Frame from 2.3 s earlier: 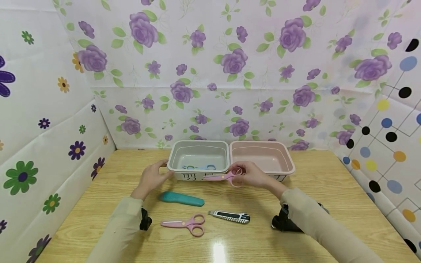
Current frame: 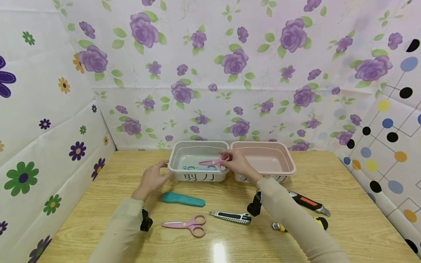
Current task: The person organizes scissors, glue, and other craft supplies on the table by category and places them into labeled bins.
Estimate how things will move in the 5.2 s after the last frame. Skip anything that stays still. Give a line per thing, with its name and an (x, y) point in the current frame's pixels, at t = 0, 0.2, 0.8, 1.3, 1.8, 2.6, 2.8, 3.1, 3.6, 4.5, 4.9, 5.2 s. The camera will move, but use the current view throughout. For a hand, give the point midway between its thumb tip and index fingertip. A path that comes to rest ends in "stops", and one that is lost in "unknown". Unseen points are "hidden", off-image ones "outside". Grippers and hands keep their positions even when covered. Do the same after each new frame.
pink craft scissors: (216, 162) (216, 162) (214, 163) (213, 164) (211, 164) (207, 165) (208, 165) (209, 161) stops
right hand: (217, 157) (216, 157) (214, 157) (212, 158) (210, 157) (211, 156) (212, 156) (214, 157) (217, 163) (210, 188) (206, 203) (205, 210)

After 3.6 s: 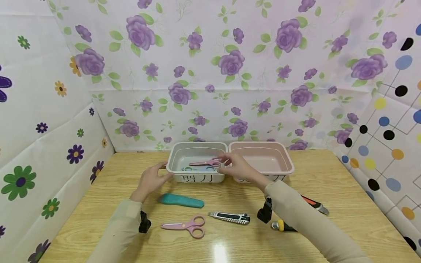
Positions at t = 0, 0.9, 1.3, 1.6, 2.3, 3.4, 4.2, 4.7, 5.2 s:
pink craft scissors: (186, 226) (186, 226) (186, 226) (186, 226) (186, 226) (186, 227) (188, 224) (190, 222) (193, 215)
right hand: (215, 164) (208, 189) (204, 203) (203, 211) (197, 220) (194, 225) (195, 219) (195, 215) (197, 209)

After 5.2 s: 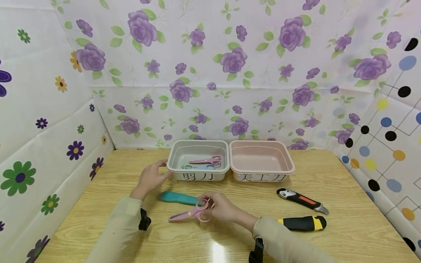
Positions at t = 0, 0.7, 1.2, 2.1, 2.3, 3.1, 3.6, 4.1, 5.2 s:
pink craft scissors: (193, 213) (198, 202) (201, 193) (209, 171) (209, 170) (211, 159) (211, 159) (211, 159) (208, 163)
right hand: (198, 207) (202, 196) (205, 186) (212, 167) (212, 165) (212, 156) (213, 155) (212, 154) (209, 156)

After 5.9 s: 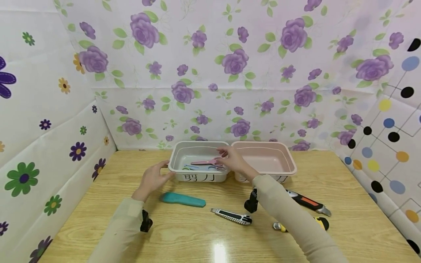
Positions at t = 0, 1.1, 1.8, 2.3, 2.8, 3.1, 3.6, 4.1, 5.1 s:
right hand: (214, 154) (228, 168) (235, 184) (238, 200) (240, 214) (239, 218) (240, 218) (240, 219) (244, 212)

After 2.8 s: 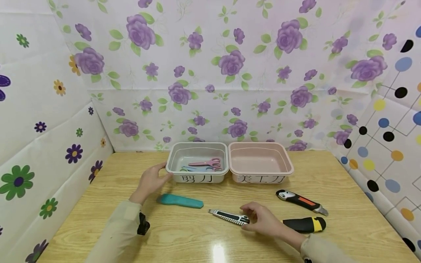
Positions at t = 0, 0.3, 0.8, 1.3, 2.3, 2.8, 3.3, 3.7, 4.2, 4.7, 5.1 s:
black and white utility knife: (230, 217) (230, 217) (230, 216) (230, 218) (236, 213) (240, 204) (246, 194) (250, 185) (259, 171) (268, 165) (269, 164)
right hand: (237, 215) (236, 219) (237, 219) (237, 220) (242, 213) (246, 204) (251, 195) (254, 186) (264, 172) (273, 166) (271, 166)

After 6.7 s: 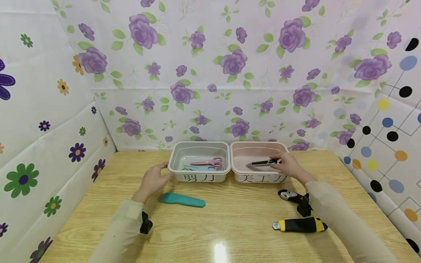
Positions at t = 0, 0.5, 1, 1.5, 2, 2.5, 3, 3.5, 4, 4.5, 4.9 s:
black and white utility knife: (263, 164) (257, 171) (257, 171) hidden hidden hidden hidden hidden hidden hidden hidden
right hand: (265, 160) (267, 157) (271, 158) (280, 163) (290, 176) (302, 193) (302, 197) (298, 199) (298, 199) (298, 198) (293, 197)

